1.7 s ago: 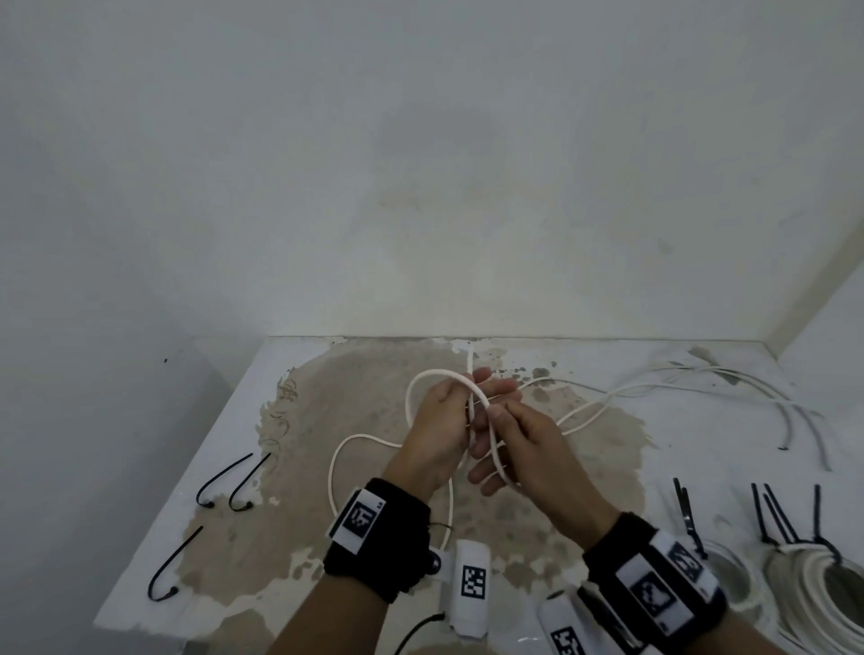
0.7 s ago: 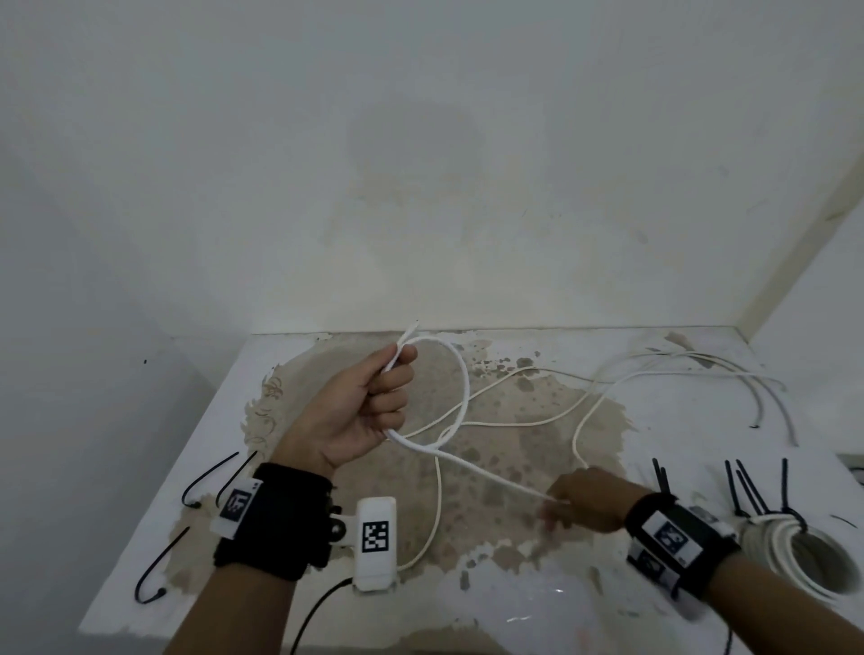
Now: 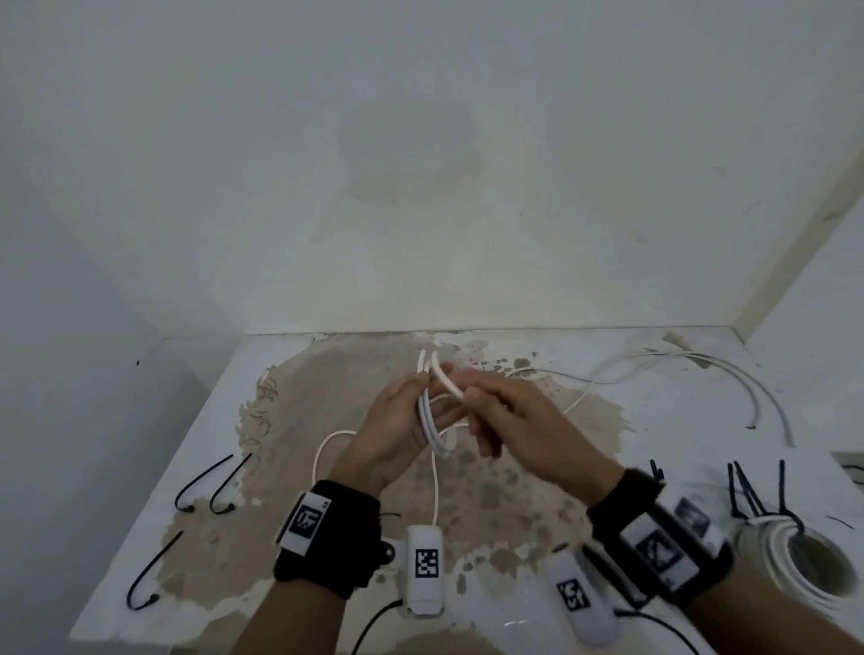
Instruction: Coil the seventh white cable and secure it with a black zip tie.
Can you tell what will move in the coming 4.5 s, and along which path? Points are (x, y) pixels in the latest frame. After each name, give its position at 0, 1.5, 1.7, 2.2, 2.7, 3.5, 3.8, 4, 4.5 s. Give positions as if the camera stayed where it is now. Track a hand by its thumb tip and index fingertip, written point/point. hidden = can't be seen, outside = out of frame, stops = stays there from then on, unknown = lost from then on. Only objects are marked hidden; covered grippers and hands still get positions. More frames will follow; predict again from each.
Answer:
white cable: (432, 405) (428, 375) (430, 393) (447, 385) (434, 382) (449, 404) (454, 405) (465, 402) (479, 404)
left hand: (428, 371)/(460, 368) (406, 327)/(434, 319) (416, 341)/(444, 331) (451, 360)/(479, 361) (414, 342)/(447, 331) (442, 373)/(474, 373) (432, 368)/(453, 367) (437, 365)/(450, 380) (437, 366)/(452, 398)
right hand: (467, 396)/(445, 402) (481, 445)/(470, 468) (522, 442)/(544, 470) (480, 362)/(467, 380) (498, 474)/(492, 506) (478, 408)/(457, 383) (491, 439)/(486, 434) (508, 424)/(498, 422) (492, 407)/(505, 386)

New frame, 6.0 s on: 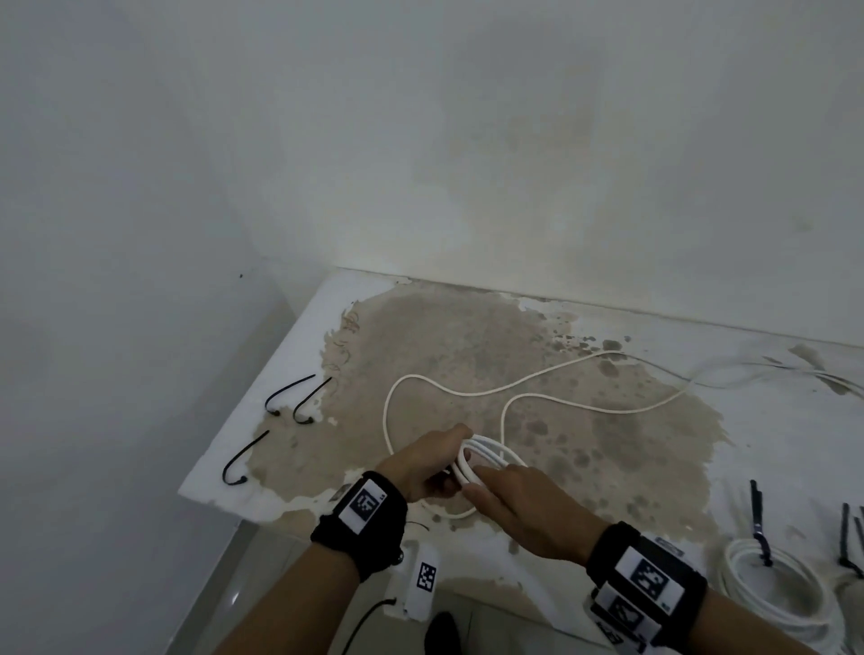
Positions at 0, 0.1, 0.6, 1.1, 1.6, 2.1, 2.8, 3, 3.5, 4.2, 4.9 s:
white cable: (483, 455) (460, 451) (393, 420) (453, 444) (535, 426) (641, 420) (624, 415) (627, 419) (598, 402) (613, 379) (652, 377)
black zip tie: (238, 456) (238, 456) (244, 441) (243, 456) (462, 433) (614, 415) (604, 446) (606, 419) (607, 439) (607, 393) (658, 343)
left hand: (463, 430)/(461, 456) (439, 427)/(437, 454) (248, 474)/(254, 468) (251, 499)/(256, 487) (450, 421)/(443, 434) (601, 400)/(610, 410) (585, 411)/(596, 438) (584, 417)/(601, 444) (591, 417)/(592, 428) (613, 403)/(629, 393) (637, 351)/(645, 366)
right hand: (461, 485)/(473, 504) (439, 481)/(452, 501) (404, 421)/(413, 449) (465, 434)/(473, 464) (556, 419)/(560, 450) (659, 413)/(663, 446) (644, 415)/(632, 443) (642, 412)/(634, 443) (619, 404)/(612, 440) (627, 390)/(626, 419) (652, 374)/(624, 384)

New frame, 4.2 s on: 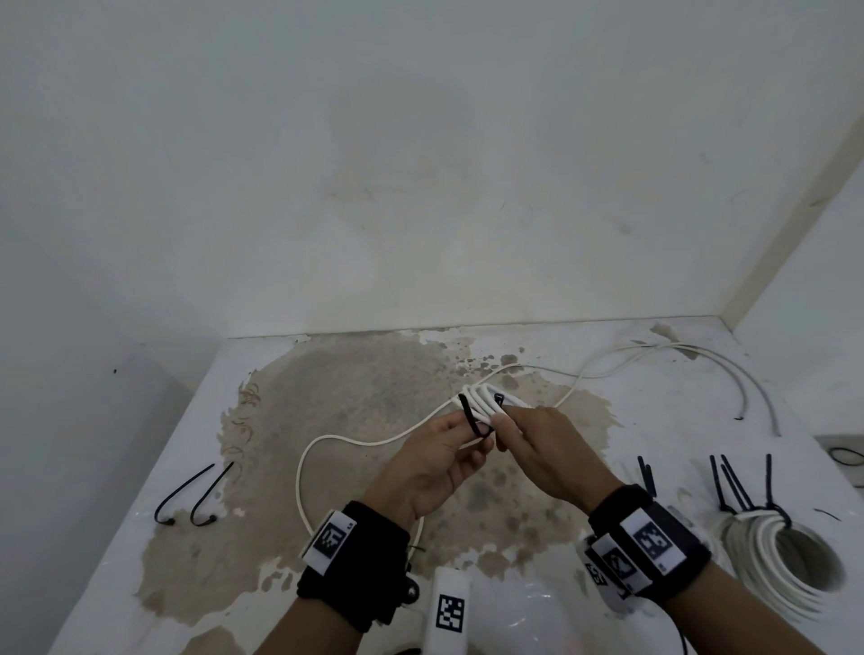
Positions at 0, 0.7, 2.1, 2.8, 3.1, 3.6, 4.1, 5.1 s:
white cable: (483, 404) (511, 395) (503, 402) (485, 431) (505, 394) (443, 396) (475, 449) (502, 423)
black zip tie: (474, 421) (497, 368) (494, 408) (485, 416) (523, 385) (464, 383) (479, 392) (513, 414)
left hand: (488, 426)/(499, 414) (489, 377)/(501, 387) (486, 392)/(476, 398) (509, 364)/(506, 376) (478, 361)/(479, 400) (440, 374)/(462, 389) (486, 413)/(485, 437) (500, 399)/(503, 422)
right hand: (494, 412)/(505, 438) (511, 393)/(496, 405) (490, 416)/(489, 420) (484, 443)/(472, 448) (517, 399)/(502, 418) (510, 400)/(502, 414) (481, 435)/(497, 447) (530, 414)/(535, 437)

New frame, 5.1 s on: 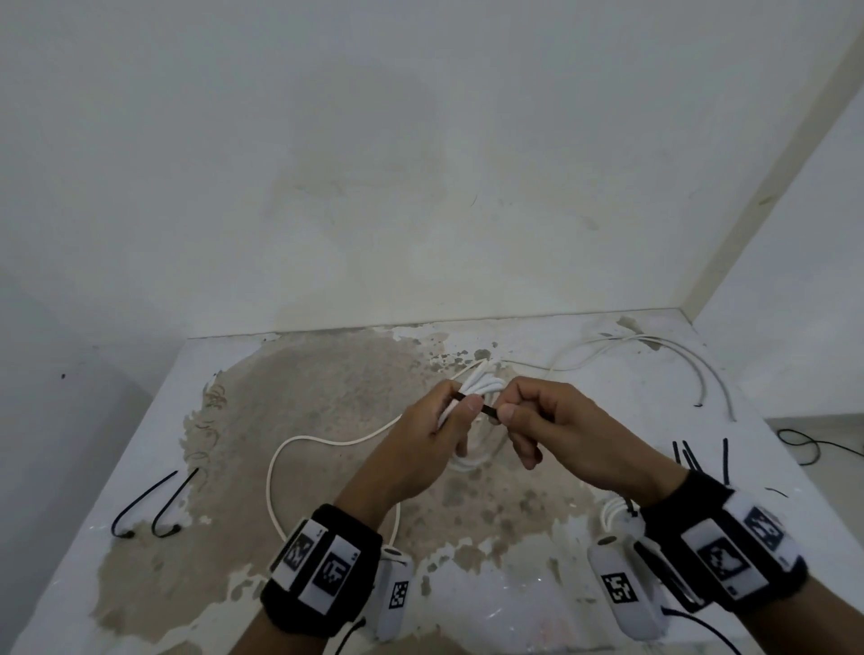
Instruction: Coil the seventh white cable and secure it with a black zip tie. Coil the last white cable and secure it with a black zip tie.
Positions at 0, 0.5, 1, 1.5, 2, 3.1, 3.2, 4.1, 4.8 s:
white cable: (475, 419) (480, 471) (484, 459) (490, 439) (521, 395) (528, 381) (541, 391) (604, 485) (639, 539)
black zip tie: (486, 409) (499, 432) (482, 406) (484, 355) (511, 312) (522, 297) (526, 310) (601, 404) (646, 486)
left hand: (473, 394)/(477, 417) (461, 397)/(471, 419) (451, 384)/(466, 405) (444, 369)/(459, 389) (476, 362)/(493, 364) (490, 352)/(503, 328) (494, 348)/(508, 333) (590, 425)/(598, 434) (540, 478)/(545, 490)
right hand: (502, 408)/(508, 431) (496, 411)/(478, 389) (484, 399)/(482, 396) (503, 369)/(477, 389) (565, 352)/(545, 335) (584, 358)/(566, 361) (593, 363)/(583, 363) (643, 458)/(646, 465) (646, 534)/(672, 514)

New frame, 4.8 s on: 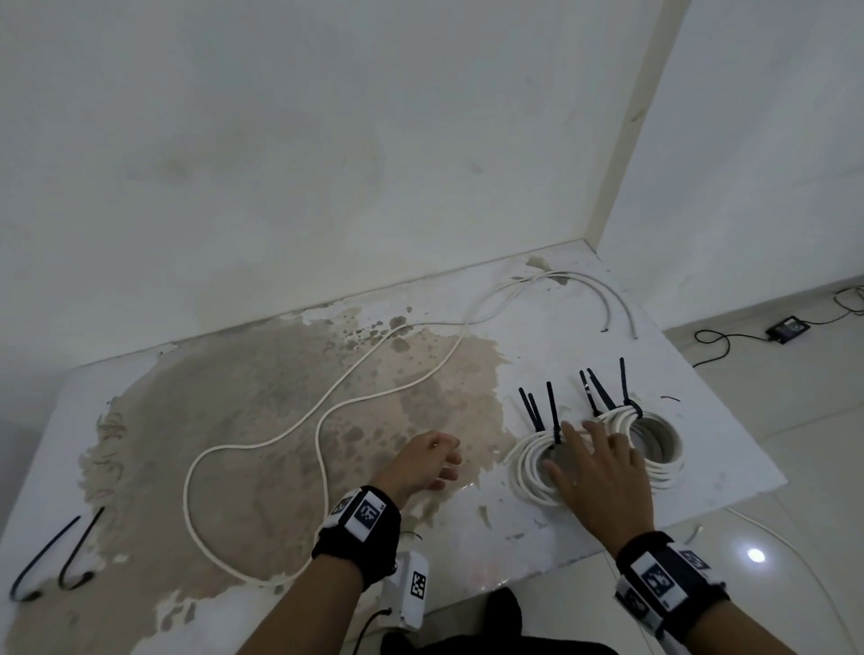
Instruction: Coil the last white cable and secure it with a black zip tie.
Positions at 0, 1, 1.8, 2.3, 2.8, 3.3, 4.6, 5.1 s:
white cable: (337, 392) (337, 392) (379, 336) (440, 334) (358, 351) (294, 330) (266, 340) (226, 339)
left hand: (451, 437)/(460, 446) (451, 467)/(445, 437) (441, 434)/(439, 407) (445, 286)/(447, 288) (305, 256)/(335, 262) (223, 235)/(264, 214) (189, 267)/(198, 270) (155, 285)/(143, 287)
right hand: (556, 465)/(578, 441) (621, 302)/(632, 300) (542, 281)/(545, 271) (462, 288)/(452, 279) (412, 275)/(416, 276) (332, 306)/(329, 334) (327, 402)/(320, 422) (319, 378)/(276, 297)

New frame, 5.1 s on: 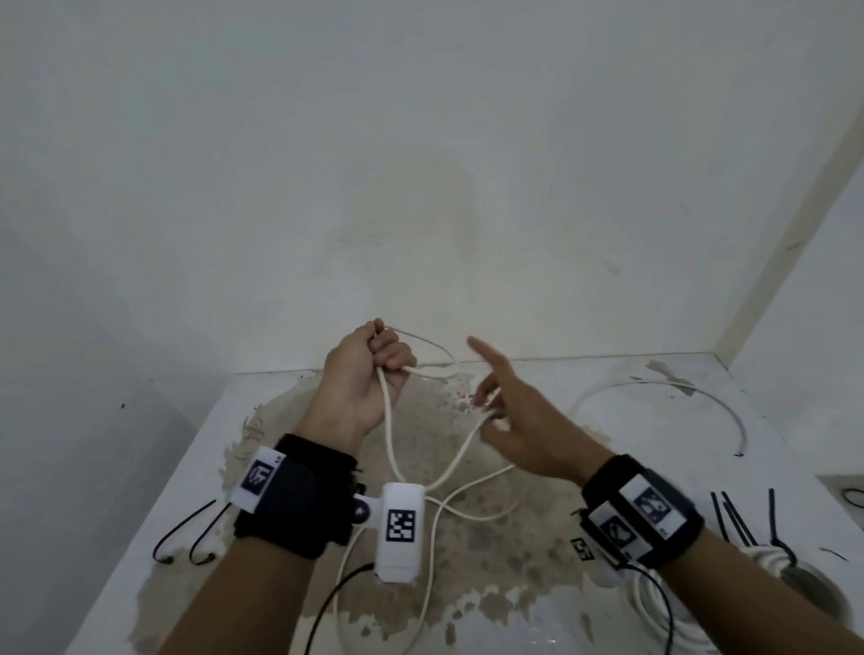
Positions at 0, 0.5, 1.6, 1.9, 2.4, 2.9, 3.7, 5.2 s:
white cable: (419, 378) (429, 375) (382, 349) (413, 441) (455, 422) (319, 356) (430, 363) (381, 361)
left hand: (379, 326)/(380, 327) (383, 329)/(383, 334) (312, 316)/(332, 313) (414, 372)/(440, 389) (442, 373)/(462, 392) (265, 315)/(285, 309) (391, 320)/(403, 318) (345, 326)/(359, 335)
right hand: (479, 429)/(462, 352) (445, 397)/(441, 408) (515, 424)/(514, 443) (447, 443)/(447, 461) (480, 367)/(485, 377) (483, 431)/(473, 458) (512, 408)/(492, 426) (515, 461)/(498, 463)

